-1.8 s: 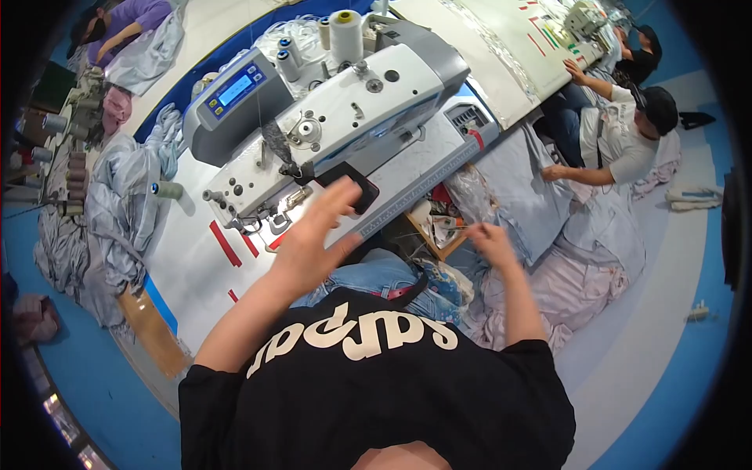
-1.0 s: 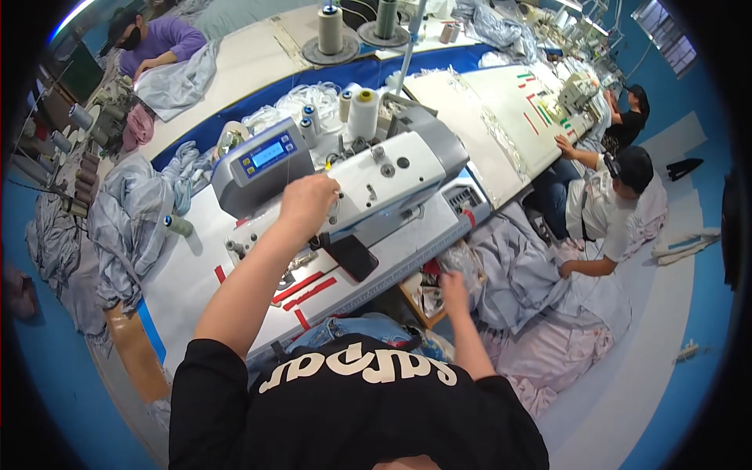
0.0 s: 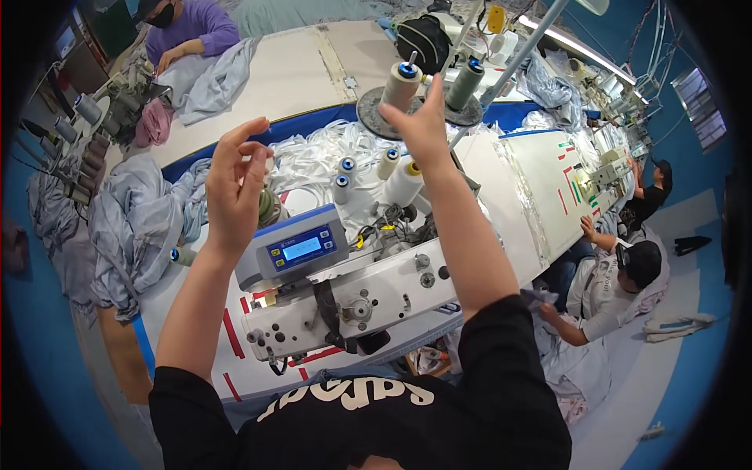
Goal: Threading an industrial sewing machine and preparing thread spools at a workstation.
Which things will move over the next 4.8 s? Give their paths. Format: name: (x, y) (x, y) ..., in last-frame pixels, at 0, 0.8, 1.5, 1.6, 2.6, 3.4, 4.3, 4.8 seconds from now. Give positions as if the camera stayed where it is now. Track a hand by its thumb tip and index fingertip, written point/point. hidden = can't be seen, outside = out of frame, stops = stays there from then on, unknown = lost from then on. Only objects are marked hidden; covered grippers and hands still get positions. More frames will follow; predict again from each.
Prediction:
beige thread spool: (399, 89) (371, 184) (383, 128) (380, 125) (292, 202) (301, 201) stops
light grey thread spool: (341, 189) (341, 189) (341, 189) (341, 189) (341, 189) hidden (398, 79) (397, 93)
left hand: (259, 153)/(260, 123) (377, 115)/(394, 126) (358, 111)/(358, 122) (350, 113)/(353, 120) (228, 77)/(242, 65) (253, 90)/(264, 87) (295, 107)/(303, 109) (313, 111)/(318, 113)
right hand: (388, 107)/(429, 77) (356, 174)/(360, 167) (364, 132)/(391, 106) (361, 132)/(389, 108) (292, 194)/(296, 178) (342, 186)/(340, 180) (392, 70)/(404, 54) (393, 92)/(405, 74)

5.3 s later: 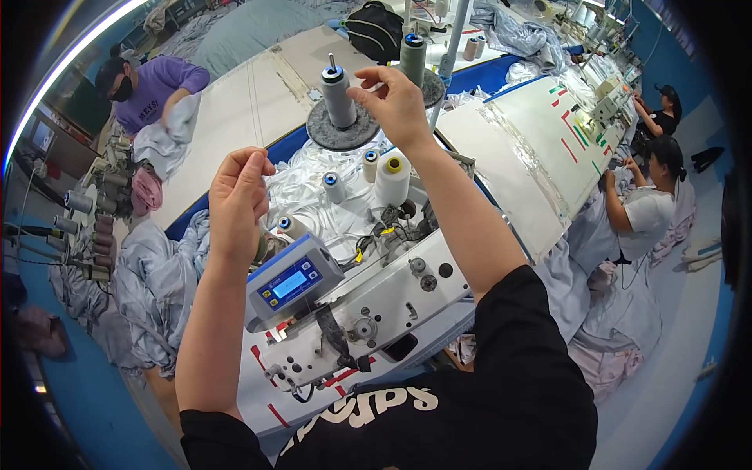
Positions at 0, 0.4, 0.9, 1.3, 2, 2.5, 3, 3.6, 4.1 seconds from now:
left hand: (255, 154)/(264, 153) (264, 157)/(273, 157) (310, 175)/(314, 183) (293, 170)/(299, 179) (279, 155)/(279, 151) (224, 151)/(222, 137) (257, 141)/(264, 138) (261, 150)/(270, 145) (294, 156)/(297, 157)
right hand: (356, 89)/(359, 77) (359, 106)/(357, 103) (320, 183)/(322, 181) (312, 190)/(308, 181) (293, 151)/(270, 134) (304, 136)/(305, 129) (300, 145)/(303, 138) (308, 133)/(306, 127) (298, 135)/(292, 132)

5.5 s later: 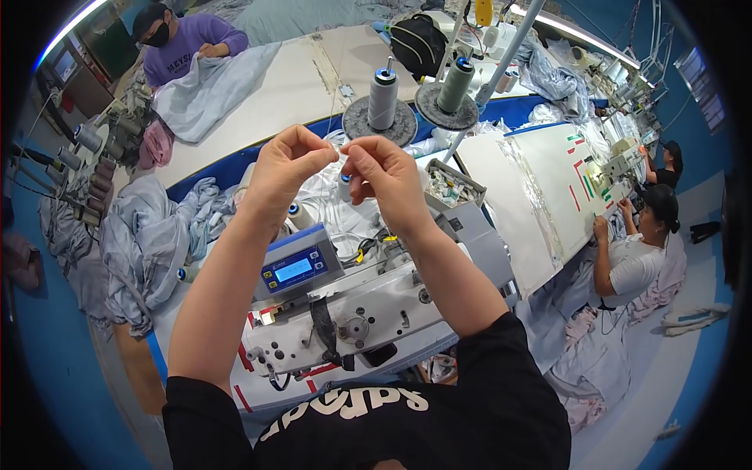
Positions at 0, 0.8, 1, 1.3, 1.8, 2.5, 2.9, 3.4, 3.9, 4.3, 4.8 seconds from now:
left hand: (331, 151)/(323, 148) (334, 145)/(327, 144) (338, 148)/(331, 145) (340, 147)/(334, 146) (328, 138)/(320, 143) (296, 177)/(280, 156) (260, 436)/(261, 431) (354, 431)/(352, 431) (373, 422)/(372, 421) (339, 417)/(338, 415) (295, 416)/(294, 414)
right hand: (362, 144)/(347, 151) (346, 140)/(341, 147) (348, 138)/(342, 145) (349, 136)/(341, 146) (351, 149)/(346, 163) (372, 190)/(367, 193) (347, 402)/(334, 393) (329, 392)/(306, 383) (325, 399)/(306, 391) (319, 402)/(305, 395) (308, 402)/(292, 390)

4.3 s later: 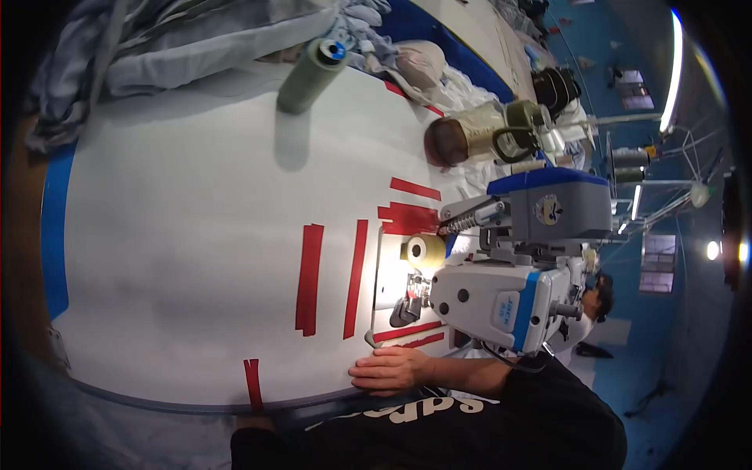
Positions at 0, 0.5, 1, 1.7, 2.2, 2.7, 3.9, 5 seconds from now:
clear drinking bottle: (465, 135) (465, 135) (447, 111) (422, 83) (343, 427) (338, 464) (378, 454) (395, 445)
green bottle lid with loop handle: (524, 127) (524, 127) (501, 92) (467, 51) (461, 460) outside outside outside
left hand: (266, 386)/(263, 383) (212, 375)/(209, 370) (396, 207)/(408, 153) (437, 101)/(434, 68) (346, 413)/(314, 381) (338, 441)/(325, 465) (359, 444)/(397, 449) (367, 440)/(413, 445)
right hand: (377, 390)/(357, 379) (365, 391)/(353, 372) (360, 388)/(357, 365) (359, 385)/(353, 363) (416, 421)/(441, 382) outside/(431, 459) (435, 469)/(456, 440) (445, 469)/(498, 441)

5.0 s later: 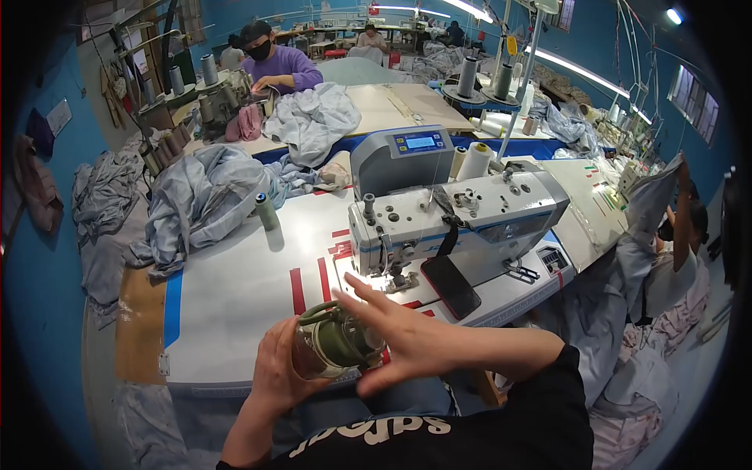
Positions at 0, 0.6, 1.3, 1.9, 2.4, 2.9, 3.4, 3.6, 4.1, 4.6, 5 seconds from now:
clear drinking bottle: (318, 349) (307, 352) (249, 317) (142, 309) (126, 296) (62, 316) (92, 313) (78, 331) (52, 328) (40, 339) (36, 323)
green bottle lid with loop handle: (344, 335) (451, 298) (520, 292) (510, 283) (517, 280) stops
left hand: (330, 375)/(301, 321) (328, 383)/(272, 301) (213, 429)/(124, 414) unknown
right hand: (367, 377)/(338, 299) (440, 347)/(459, 254) (505, 343)/(543, 238) (492, 330)/(533, 234) (491, 326)/(540, 232) (486, 327)/(541, 234) (495, 307)/(543, 242) (520, 282)/(542, 236) (502, 302)/(544, 241) (524, 283)/(540, 237) (496, 326)/(542, 240)

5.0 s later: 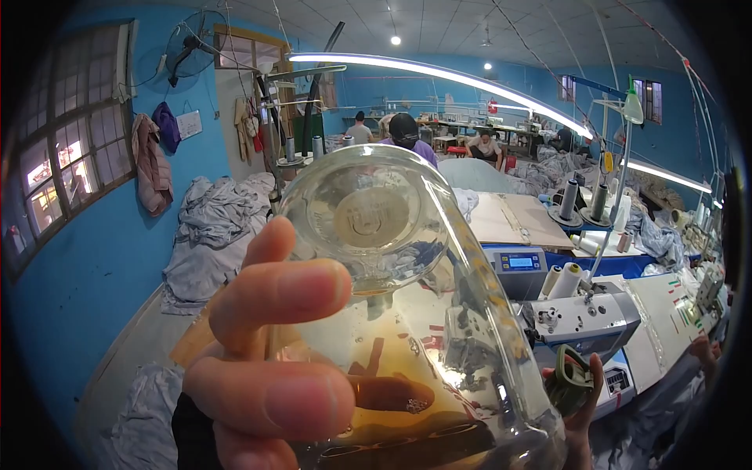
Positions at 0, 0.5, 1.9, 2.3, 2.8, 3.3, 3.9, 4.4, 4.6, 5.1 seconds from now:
clear drinking bottle: (395, 311) (400, 308) (459, 334) (439, 412) (436, 450) (452, 435) (452, 429) (451, 426) (448, 429) (466, 436)
green bottle lid with loop handle: (568, 383) (569, 381) (564, 390) (540, 421) (481, 437) (486, 431) (488, 433) (492, 432) (493, 442) (514, 440)
left hand: (446, 406)/outside (434, 380)/outside (455, 436)/(359, 461) (426, 445)/(434, 370) outside/(455, 425) (436, 463)/(461, 405) (444, 453)/(465, 402) (447, 450)/(469, 402) (448, 453)/(472, 406) (465, 462)/(488, 411)
right hand: (538, 421)/(597, 353) (538, 415)/(597, 350) (530, 442)/(593, 365) (514, 461)/(552, 425) (483, 468)/(473, 429) (491, 461)/(495, 405) (500, 465)/(500, 409) (505, 456)/(510, 402) outside/(501, 422) (506, 465)/(516, 419)

